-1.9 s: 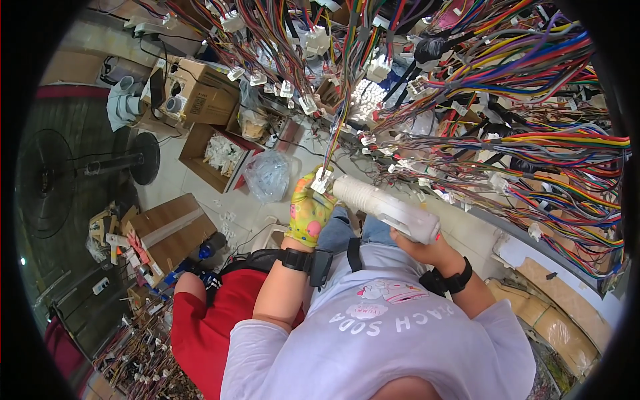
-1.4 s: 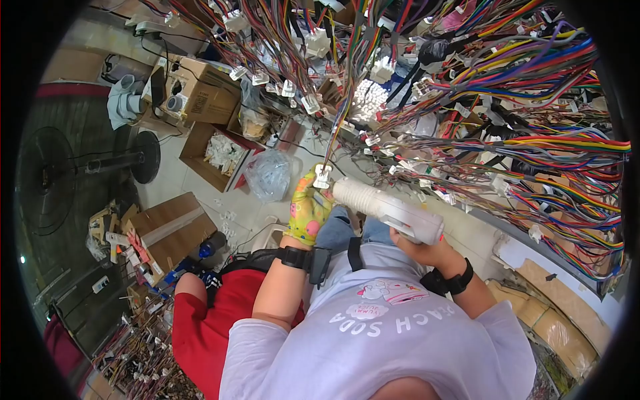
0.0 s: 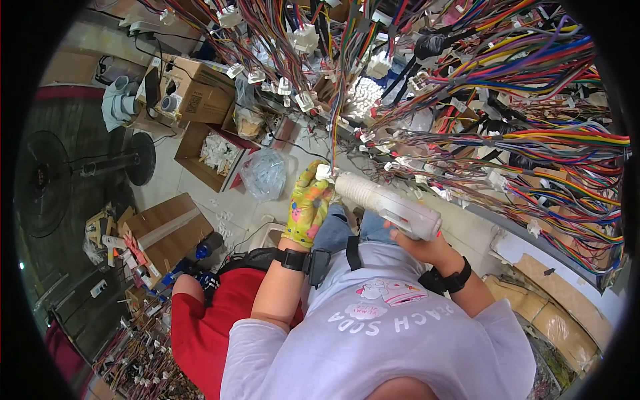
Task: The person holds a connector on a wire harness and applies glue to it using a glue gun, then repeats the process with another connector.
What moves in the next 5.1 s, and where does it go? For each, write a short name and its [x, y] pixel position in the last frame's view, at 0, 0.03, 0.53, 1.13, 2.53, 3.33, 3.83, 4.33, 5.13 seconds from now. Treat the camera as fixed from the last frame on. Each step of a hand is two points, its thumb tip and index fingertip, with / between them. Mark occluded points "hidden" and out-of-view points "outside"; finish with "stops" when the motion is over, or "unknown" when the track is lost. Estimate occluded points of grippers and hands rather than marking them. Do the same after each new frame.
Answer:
white hot glue gun: [391, 206] [391, 206] [392, 206] [390, 207] [396, 209] [404, 199] [425, 203] [468, 236] [496, 247]
white connector on multicolored wire harness: [326, 174] [326, 174] [324, 173] [324, 173] [327, 174] [329, 159] [329, 115] [329, 115] hidden
white connector on multicolored wire harness: hidden hidden hidden hidden hidden hidden hidden [420, 87] [407, 180]
left hand: [323, 184]/[320, 162] [323, 184]/[319, 163] [319, 182]/[316, 162] [321, 183]/[317, 163] [321, 182]/[318, 162] [322, 167]/[320, 150] [320, 142]/[319, 130] [393, 91]/[410, 76] [406, 199]/[402, 158]
right hand: [394, 234]/[389, 220] [394, 234]/[389, 220] [395, 233]/[390, 220] [394, 237]/[390, 220] [403, 237]/[395, 219] [404, 230]/[402, 208] [419, 239]/[423, 207] [444, 273]/[465, 232] [479, 279]/[494, 250]

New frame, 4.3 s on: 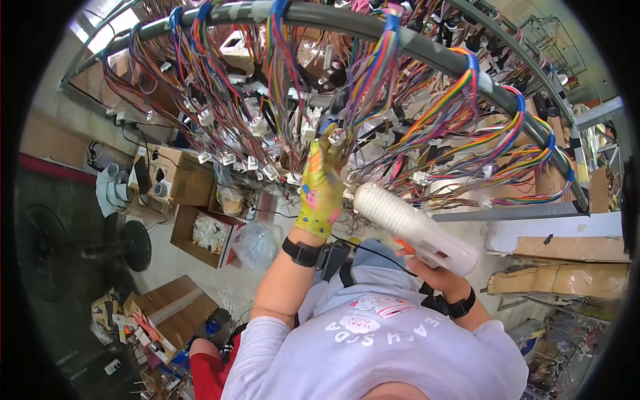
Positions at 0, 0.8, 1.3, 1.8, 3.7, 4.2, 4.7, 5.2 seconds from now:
white hot glue gun: [416, 229] [451, 230] [450, 229] [443, 241] [424, 229] stops
white connector on multicolored wire harness: [337, 137] [342, 201] [329, 191] [338, 189] [347, 197] [343, 195] stops
left hand: [317, 147]/[331, 131] [346, 214]/[335, 188] [326, 200]/[319, 178] [340, 200]/[329, 180] [356, 207]/[334, 196] [347, 202]/[333, 188] stops
right hand: [409, 265]/[410, 226] [448, 262]/[449, 233] [441, 266]/[436, 235] [435, 273]/[438, 244] [421, 250]/[416, 235] stops

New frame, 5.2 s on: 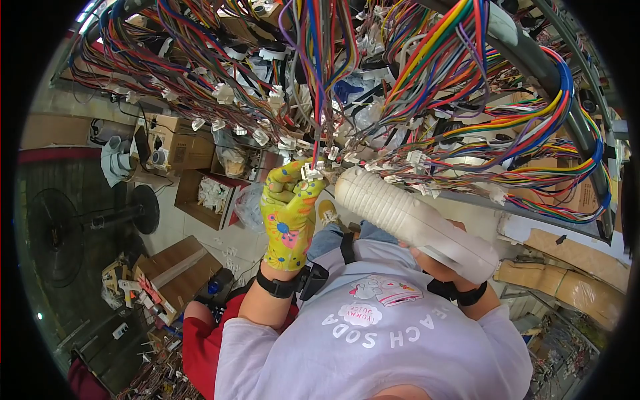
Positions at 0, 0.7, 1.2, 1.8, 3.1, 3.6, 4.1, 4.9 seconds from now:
left hand: [315, 185]/[300, 164] [317, 185]/[300, 166] [319, 186]/[304, 166] [312, 189]/[307, 163] [290, 184]/[317, 165] [298, 178]/[321, 162] [298, 175]/[318, 160] [303, 184]/[320, 166]

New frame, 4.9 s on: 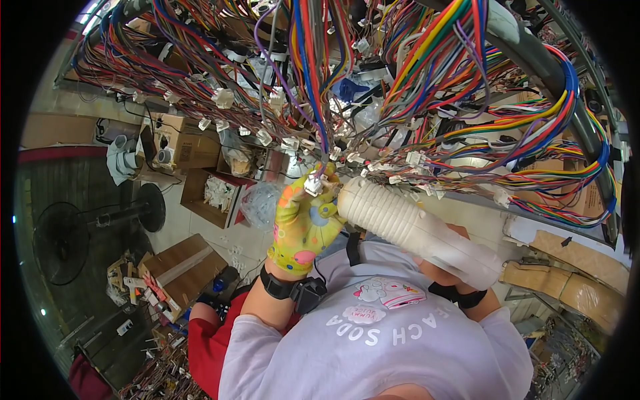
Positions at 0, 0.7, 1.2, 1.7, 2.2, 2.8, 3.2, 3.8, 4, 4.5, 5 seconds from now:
white hot glue gun: [420, 230] [424, 237] [423, 235] [424, 238] [425, 237] [423, 239] [424, 241] [443, 244] [457, 245] [476, 237] [464, 235]
white connector on multicolored wire harness: [315, 184] [320, 174] [323, 176] [323, 178] [325, 178] [325, 179] [328, 181] hidden hidden hidden hidden
white connector on multicolored wire harness: hidden hidden hidden hidden hidden hidden hidden hidden hidden [396, 163] [381, 185]
left hand: [305, 184]/[323, 167] [317, 190]/[306, 162] [330, 192]/[306, 177] [332, 197]/[304, 180] [334, 193]/[306, 181] [334, 192]/[309, 178] [335, 193]/[312, 179] [319, 166]/[323, 135] [387, 164]/[391, 138] [400, 166]/[394, 148] [393, 195]/[373, 173]
right hand: [411, 257]/[404, 233] [418, 261]/[411, 235] [416, 259]/[410, 233] [419, 260]/[410, 226] [455, 217]/[404, 204] [448, 226]/[418, 212] [415, 263]/[411, 241] [429, 279]/[429, 252] [442, 280]/[444, 250] [471, 268]/[474, 240] [454, 267]/[462, 237]

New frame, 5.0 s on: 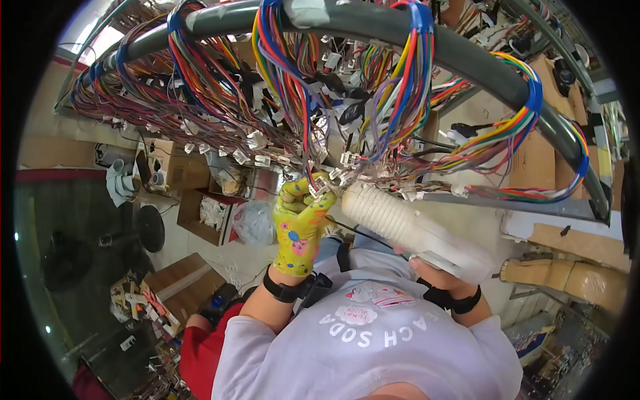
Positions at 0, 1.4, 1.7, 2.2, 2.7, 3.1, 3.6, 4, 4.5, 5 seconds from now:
white hot glue gun: [415, 231] [406, 242] [404, 240] [407, 243] [409, 245] stops
left hand: [329, 197]/[310, 178] [325, 203]/[304, 185] [324, 203]/[302, 183] [325, 199]/[303, 183] [326, 202]/[301, 184] [326, 201]/[302, 183] [325, 204]/[300, 187] [321, 202]/[298, 190] [325, 202]/[301, 188] [326, 202]/[303, 187]
right hand: [409, 265]/[411, 233] [406, 262]/[400, 248] [405, 264]/[400, 245] [406, 266]/[404, 246] stops

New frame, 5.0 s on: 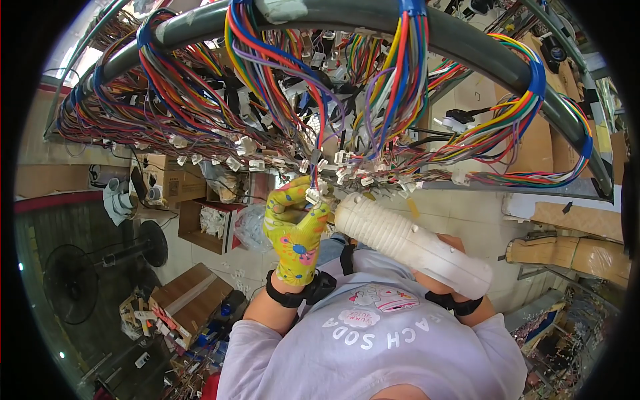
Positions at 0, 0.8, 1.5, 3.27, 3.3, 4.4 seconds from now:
left hand: [325, 204]/[300, 190] [299, 196]/[322, 173] [305, 193]/[328, 178] [307, 193]/[326, 179] [306, 194]/[326, 178] [316, 178]/[318, 160]

